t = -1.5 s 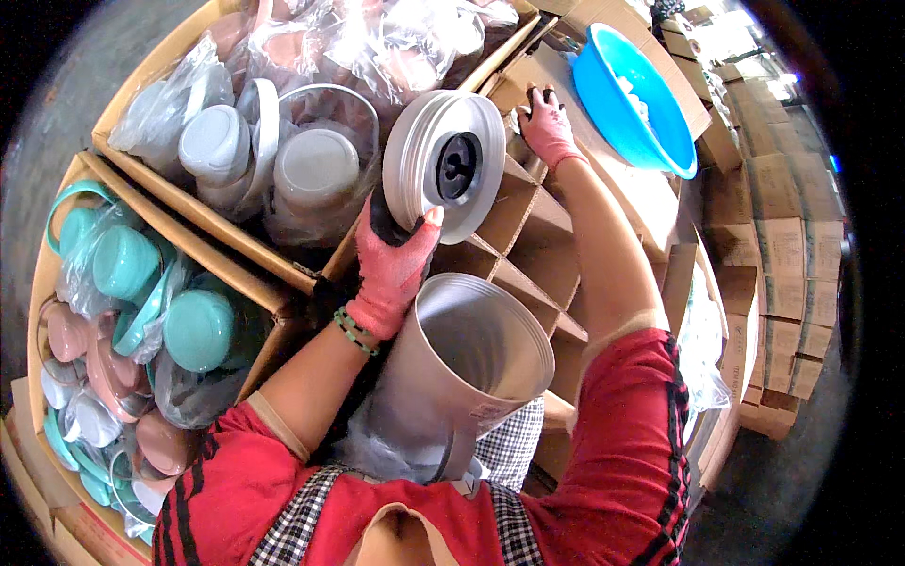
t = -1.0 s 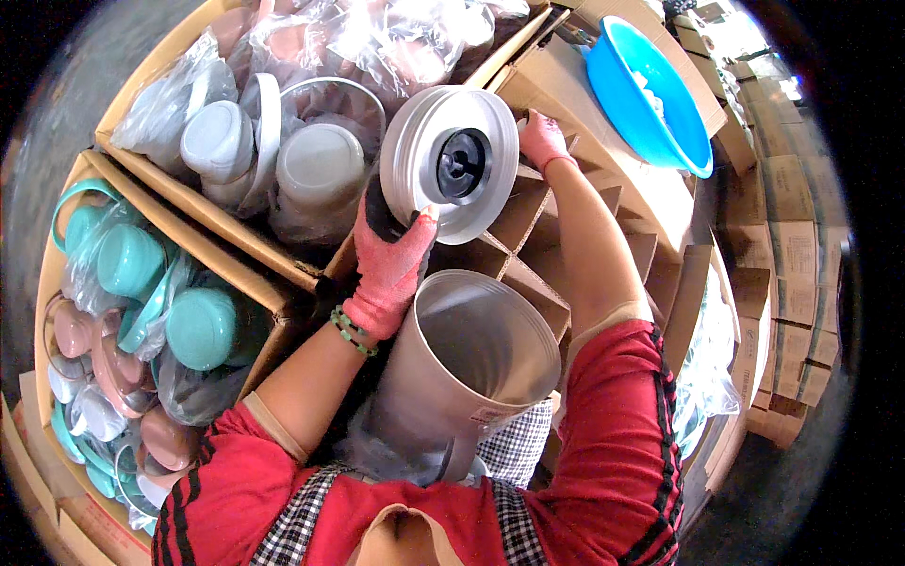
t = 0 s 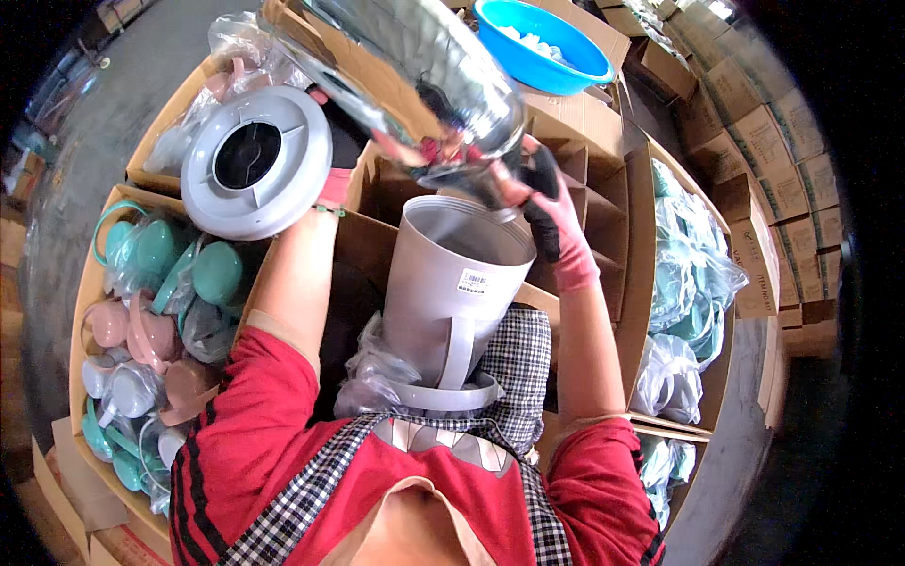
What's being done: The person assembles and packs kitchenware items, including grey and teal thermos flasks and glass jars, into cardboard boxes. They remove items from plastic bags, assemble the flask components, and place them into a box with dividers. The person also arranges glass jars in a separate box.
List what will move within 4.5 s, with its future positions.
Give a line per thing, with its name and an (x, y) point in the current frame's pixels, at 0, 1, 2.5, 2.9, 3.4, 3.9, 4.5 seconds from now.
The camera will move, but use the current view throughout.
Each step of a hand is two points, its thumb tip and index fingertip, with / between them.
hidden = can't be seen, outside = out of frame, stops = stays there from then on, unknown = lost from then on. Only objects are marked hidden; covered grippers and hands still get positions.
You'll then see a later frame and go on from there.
grey thermos flask body: (450, 294) (432, 301) (429, 290) (422, 288) (412, 294) (438, 295) (441, 291)
round grey flask base cap: (256, 160) (300, 269) (459, 209) (454, 211) (443, 212) (478, 221) (467, 222)
silver glass flask liner: (410, 85) (445, 232) hidden hidden hidden hidden hidden
left hand: (290, 97)/(324, 73) (343, 197)/(380, 178) (381, 149)/(430, 159) (387, 146)/(424, 163) (391, 166)/(413, 176) (401, 179)/(413, 175) (400, 185)/(406, 177)
right hand: (520, 182)/(517, 154) (468, 271)/(456, 226) (542, 202)/(511, 205) (538, 184)/(500, 177) (526, 211)/(501, 201) (552, 195)/(515, 194) (538, 218)/(507, 207)

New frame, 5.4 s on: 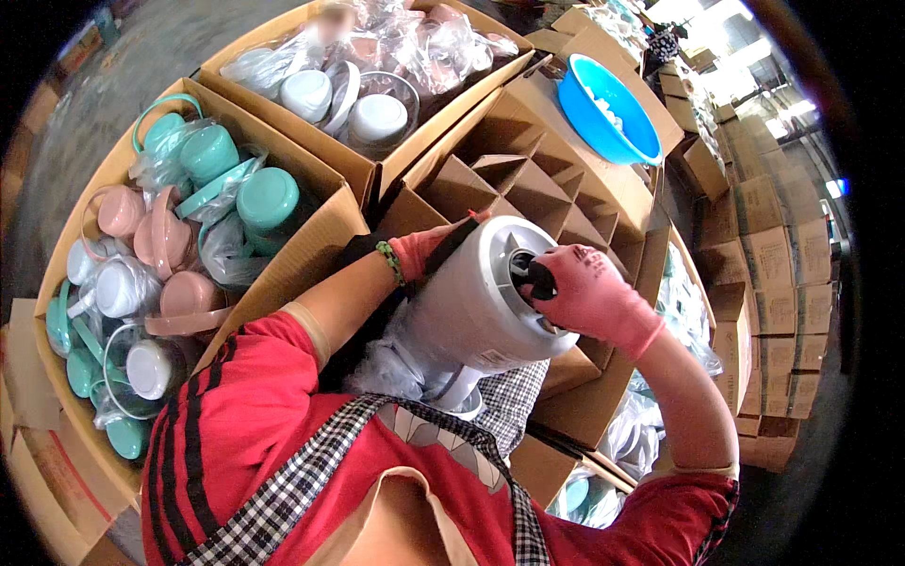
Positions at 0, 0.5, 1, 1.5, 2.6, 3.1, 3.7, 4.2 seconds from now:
grey thermos flask body: (460, 318) (457, 317) (464, 311) (475, 313) (464, 316) (481, 332) stops
round grey flask base cap: (526, 283) (535, 289) (545, 272) (524, 261) (505, 238) (518, 244) (538, 254) (538, 254)
clear plastic bag: (389, 368) (389, 368) (389, 368) (389, 368) (210, 96) (433, 224) (465, 166) (491, 106)
left hand: (479, 218)/(506, 228) (490, 212)/(510, 237) (492, 204)/(512, 228) (472, 208)/(495, 219) (160, 131)/(125, 100) (264, 141)/(260, 111) (335, 92)/(328, 40) (425, 186)/(449, 162)
right hand: (527, 293)/(541, 282) (541, 288)/(547, 280) (545, 245)/(548, 266) (456, 380)/(464, 371) (472, 384)/(487, 365) (615, 235)/(584, 233) (649, 157)/(645, 146) (558, 273)/(564, 246)

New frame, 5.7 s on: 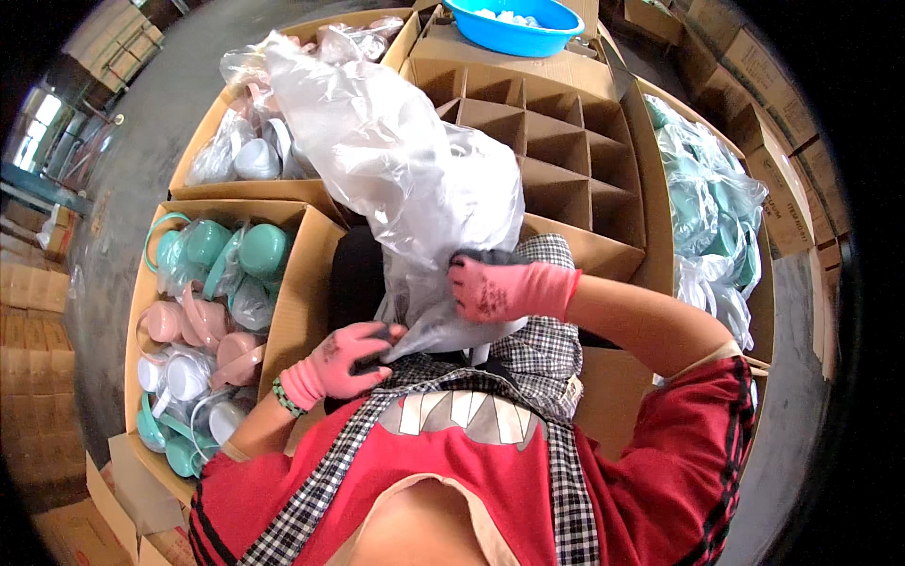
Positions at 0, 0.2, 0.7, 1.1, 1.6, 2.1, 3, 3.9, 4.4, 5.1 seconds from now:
grey thermos flask body: (450, 255) (485, 247) (404, 183) (379, 268) (546, 298) (801, 285) (739, 318) (745, 322) (736, 330) (742, 321)
clear plastic bag: (403, 177) (564, 146) (490, 221) (435, 251) (541, 312) (730, 231) (732, 318) (738, 322) (731, 335) (737, 326)
left hand: (383, 367)/(387, 350) (330, 300)/(347, 294) (318, 248)/(336, 226) (261, 254)/(273, 241) (559, 263)/(556, 202) (631, 219)/(638, 156) (452, 281)/(455, 259) (554, 327)/(571, 286) (547, 329)/(555, 295) (554, 332)/(566, 302)
right hand: (476, 309)/(476, 302) (541, 183)/(531, 169) (504, 258)/(531, 214) (463, 319)/(464, 294) (510, 353)/(499, 316) (778, 345)/(779, 318) (728, 323)/(727, 334) (758, 326)/(779, 328) (761, 312)/(765, 320) (741, 326)/(750, 335)

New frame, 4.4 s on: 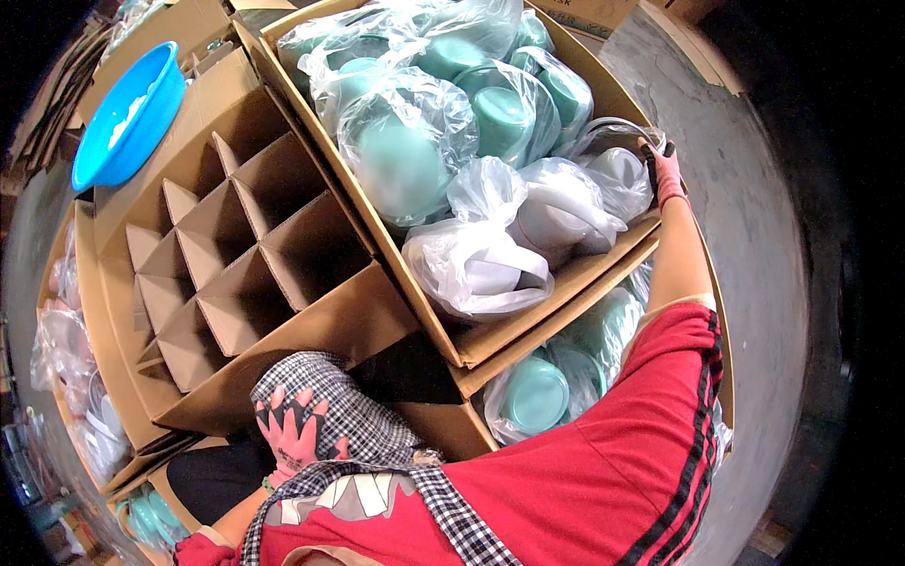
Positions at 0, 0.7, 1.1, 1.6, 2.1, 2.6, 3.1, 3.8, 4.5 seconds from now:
grey thermos flask body: (619, 177) (617, 176) (681, 152) (623, 195) (642, 171) stops
clear plastic bag: (617, 184) (613, 184) (672, 168) (611, 198) (641, 175) stops
cardboard box with red print: (233, 262) (233, 262) (233, 262) (233, 262) (208, 282) (202, 287) (207, 292) (198, 291) (211, 296)
cardboard divider grid: (233, 248) (233, 248) (233, 248) (233, 248) (233, 248) (224, 266) (237, 279) (222, 271) (209, 269)
blue plastic basin: (129, 117) (129, 117) (129, 117) (129, 117) (129, 117) (129, 117) (129, 100) stops
left hand: (339, 439)/(319, 406) (345, 440)/(331, 407) (333, 442)/(319, 412) (329, 445)/(315, 416) (335, 450)/(328, 422) (266, 387)/(254, 381) (274, 404)/(269, 374) (289, 430)/(275, 418) (286, 397)/(287, 388)
right hand: (639, 134)/(651, 134) (620, 184)/(642, 181) (746, 112)/(753, 134) (634, 177)/(637, 180) (253, 348)/(251, 314) (175, 310)/(198, 311) (141, 91)/(154, 94) (258, 377)/(260, 362) (236, 487)/(230, 471)

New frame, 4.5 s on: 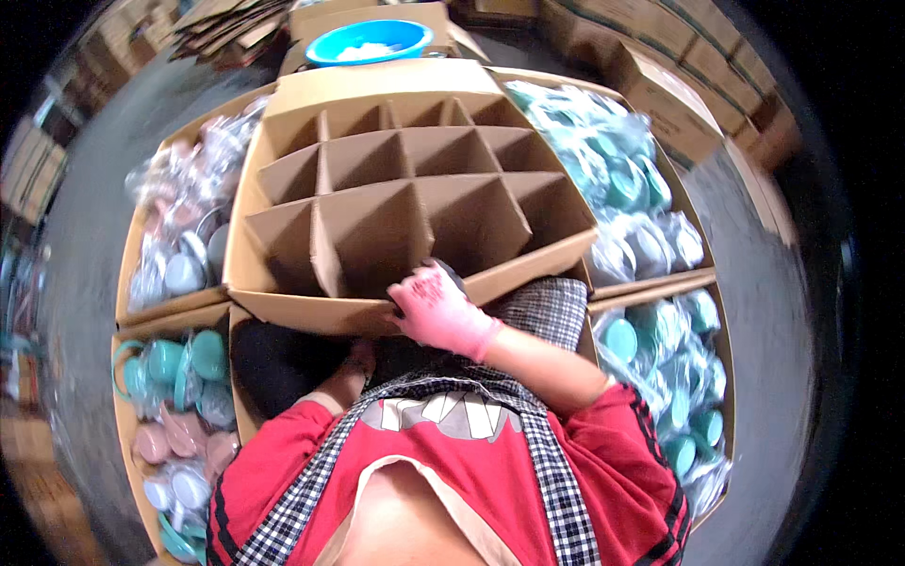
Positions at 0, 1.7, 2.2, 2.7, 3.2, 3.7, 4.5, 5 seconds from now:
cardboard box with red print: (403, 205) (502, 40) (657, 125) (714, 158) (705, 112) (680, 134) (675, 109) (709, 130)
left hand: (381, 333)/(382, 328) (418, 152)/(373, 99) unknown

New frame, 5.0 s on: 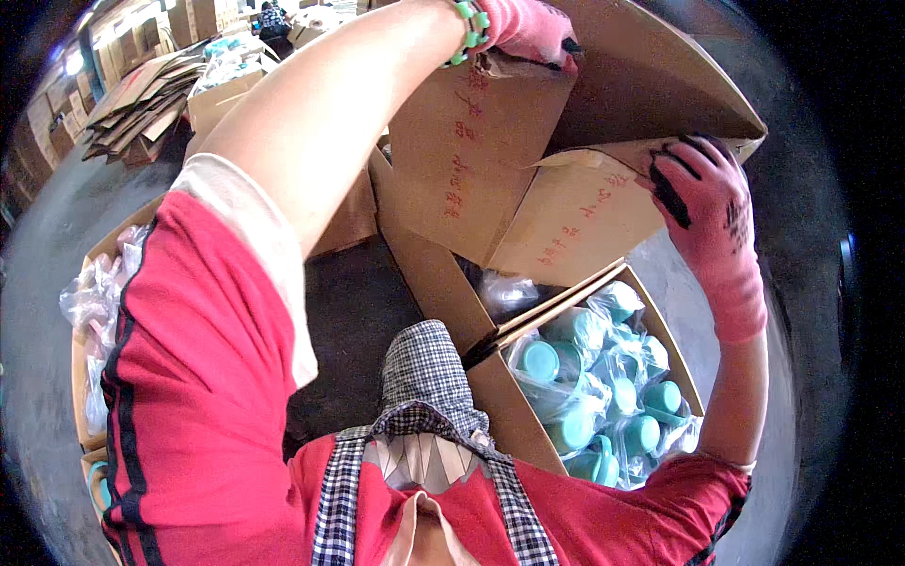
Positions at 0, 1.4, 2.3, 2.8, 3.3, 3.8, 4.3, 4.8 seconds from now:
cardboard box with red print: (566, 149) (562, 168) (522, 177) (556, 157) (512, 154) (464, 169) (417, 203) (428, 213)
plain cardboard sheet: hidden (526, 148) (505, 164) (548, 118) (497, 108) (143, 167) (158, 179) (465, 213)
left hand: (562, 62)/(563, 51) (386, 16)/outside (468, 214)/(473, 222) outside (441, 19)/outside unknown
right hand: (654, 188)/(656, 150) (756, 240)/(767, 229) (686, 258)/(718, 241) (681, 276)/(705, 253) (630, 163)/(655, 133) (393, 139)/(403, 112) (345, 210)/(329, 220) (578, 254)/(571, 257)

